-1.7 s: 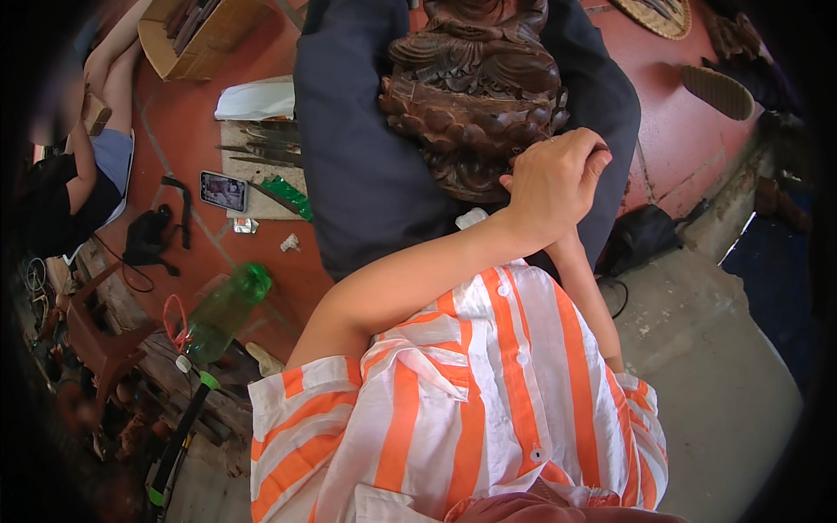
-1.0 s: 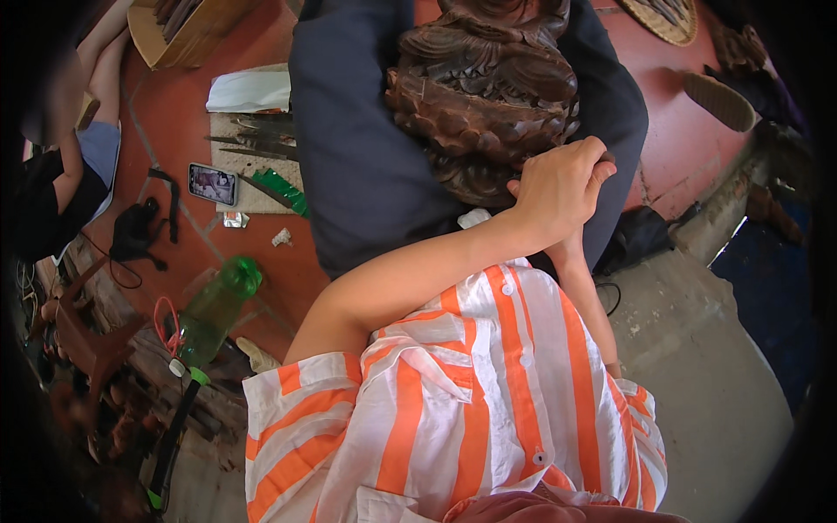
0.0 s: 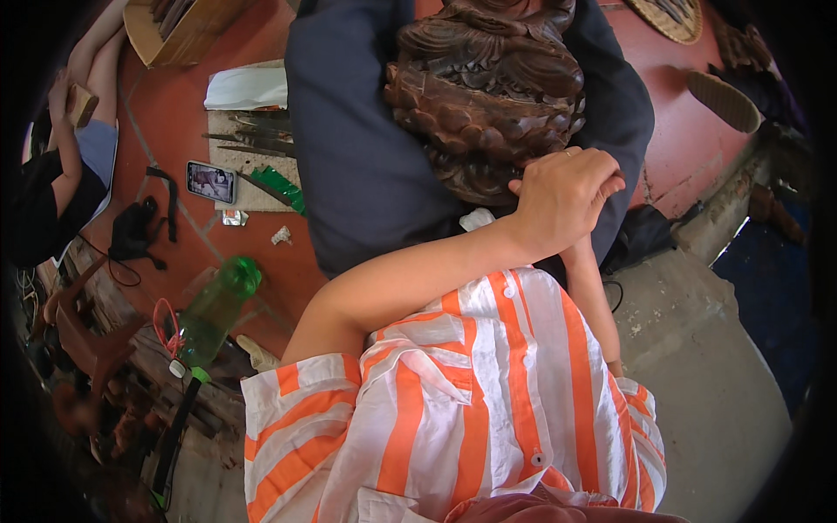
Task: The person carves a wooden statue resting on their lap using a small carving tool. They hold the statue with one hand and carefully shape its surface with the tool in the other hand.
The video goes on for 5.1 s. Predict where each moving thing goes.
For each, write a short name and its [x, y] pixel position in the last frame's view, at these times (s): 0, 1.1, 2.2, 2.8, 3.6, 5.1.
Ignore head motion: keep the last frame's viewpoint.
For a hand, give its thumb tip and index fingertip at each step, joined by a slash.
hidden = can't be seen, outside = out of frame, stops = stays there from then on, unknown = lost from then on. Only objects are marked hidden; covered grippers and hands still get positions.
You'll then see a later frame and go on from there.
dark wooden Buddha statue: [488, 60] [486, 60] [490, 57] [491, 53] [491, 52] [500, 41]
flat metal carving tool: hidden hidden [533, 117] [550, 170] [533, 128] hidden
left hand: [625, 185]/[608, 174] [626, 195]/[613, 183] [537, 122]/[536, 110] [551, 151]/[558, 139] [540, 125]/[540, 118] [543, 176]/[556, 172]
right hand: [520, 175]/[535, 148] [517, 174]/[530, 150] [501, 169]/[526, 103] [502, 154]/[524, 106] [501, 164]/[523, 111] [518, 153]/[526, 117]

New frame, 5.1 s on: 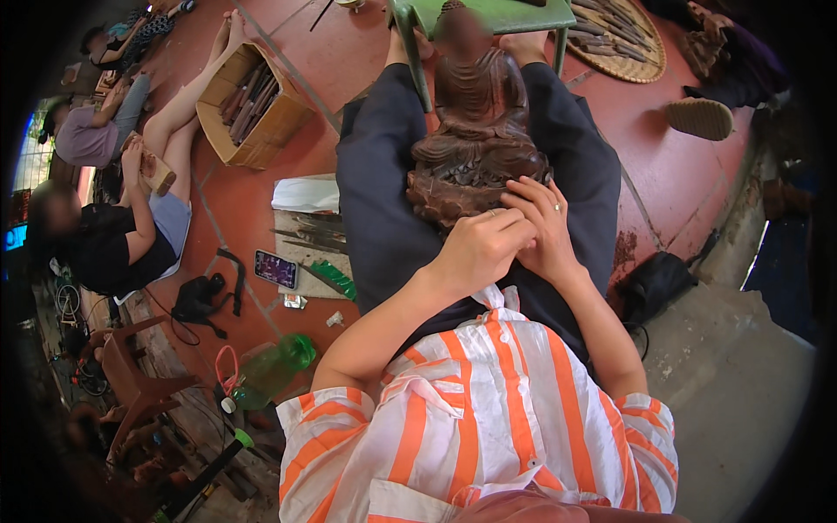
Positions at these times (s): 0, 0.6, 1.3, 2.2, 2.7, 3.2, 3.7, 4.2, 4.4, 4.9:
flat metal carving tool: hidden [606, 205] [489, 223] [538, 256] [538, 264] [530, 260] [532, 261] [526, 267] stops
left hand: [521, 241]/[529, 235] [463, 227]/[443, 175] [494, 236]/[496, 208] [445, 162]/[422, 142] [442, 161]/[426, 143] stops
right hand: [510, 231]/[507, 201] [584, 213]/[576, 214] [498, 251]/[501, 239] [502, 253]/[501, 250] [508, 262]/[506, 260] [503, 257]/[501, 254] [507, 262]/[506, 257] stops

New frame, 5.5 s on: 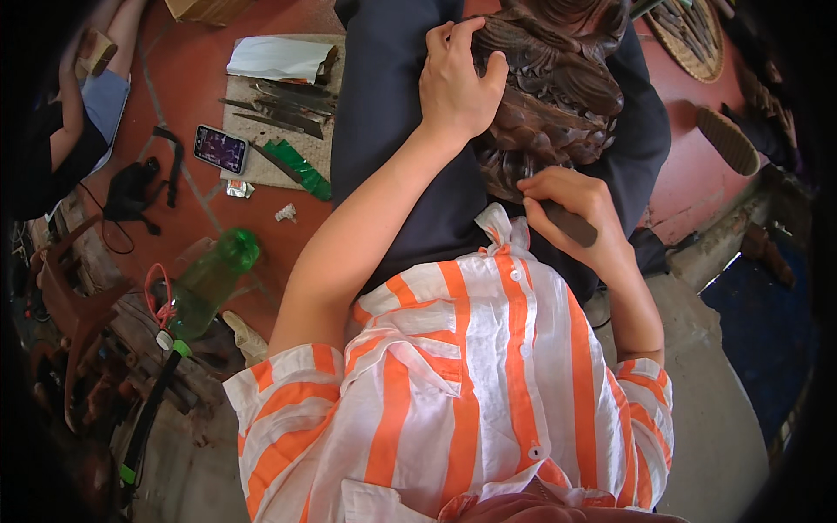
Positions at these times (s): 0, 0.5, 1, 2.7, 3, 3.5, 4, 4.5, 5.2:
flat metal carving tool: [557, 214] [567, 221] [567, 212] [565, 219] [569, 217] [598, 224] [636, 235] [612, 194] [465, 94]
left hand: [499, 54]/[480, 22] [499, 55]/[480, 22] [499, 58]/[479, 23] [494, 57]/[476, 21] [493, 56]/[475, 20] [491, 57]/[472, 22] [493, 62]/[472, 20] [485, 39]/[476, 6] [489, 99]/[475, 91]
right hand: [537, 206]/[540, 196] [541, 210]/[546, 206] [542, 202]/[538, 192] [552, 208]/[549, 201] [555, 207]/[552, 197] [576, 209]/[575, 198] [625, 221]/[622, 211] [584, 191]/[585, 188] [475, 141]/[473, 114]

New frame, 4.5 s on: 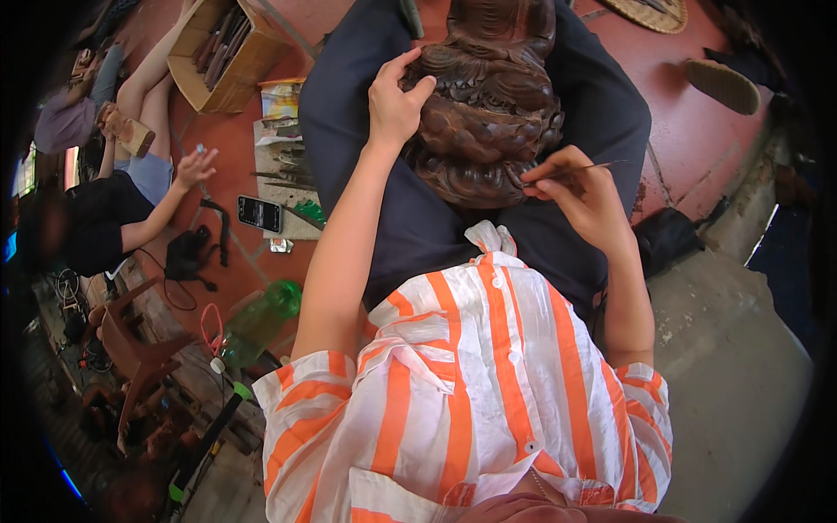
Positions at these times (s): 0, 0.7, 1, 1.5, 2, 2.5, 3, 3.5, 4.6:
flat metal carving tool: [573, 171] [402, 130] [400, 141] [402, 132] [406, 135] stops
left hand: [430, 76]/[416, 51] [420, 127]/[412, 124] [415, 132]/[406, 130] [420, 128]/[402, 125] [425, 131]/[409, 126] [423, 128]/[408, 127] [425, 129]/[410, 129] stops
right hand: [543, 178]/[545, 176] [434, 165]/[429, 143] [442, 167]/[414, 136] [444, 162]/[410, 133] [445, 165]/[415, 139] [443, 161]/[412, 136] [446, 162]/[419, 140] [449, 166]/[420, 144] [448, 169]/[423, 149]

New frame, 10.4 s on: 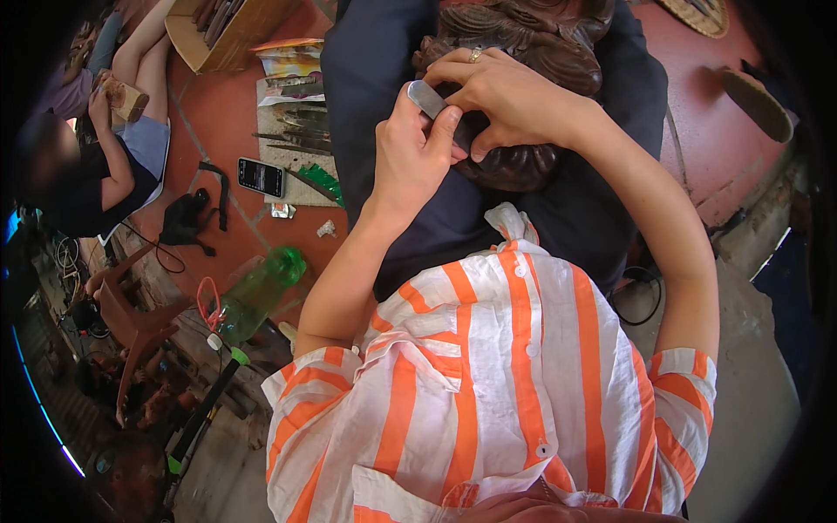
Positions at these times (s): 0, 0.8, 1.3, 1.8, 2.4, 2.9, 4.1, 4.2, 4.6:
flat metal carving tool: [435, 110] [440, 108] [434, 104] [429, 94] [436, 105] [435, 99] [441, 95] [441, 96] [446, 106]
right hand: [482, 150]/[454, 120] [482, 147]/[452, 117] [475, 145]/[452, 118] [466, 137]/[442, 109] [481, 146]/[446, 113] [470, 139]/[452, 110] [466, 134]/[449, 107] [469, 138]/[450, 112] [478, 147]/[461, 122]

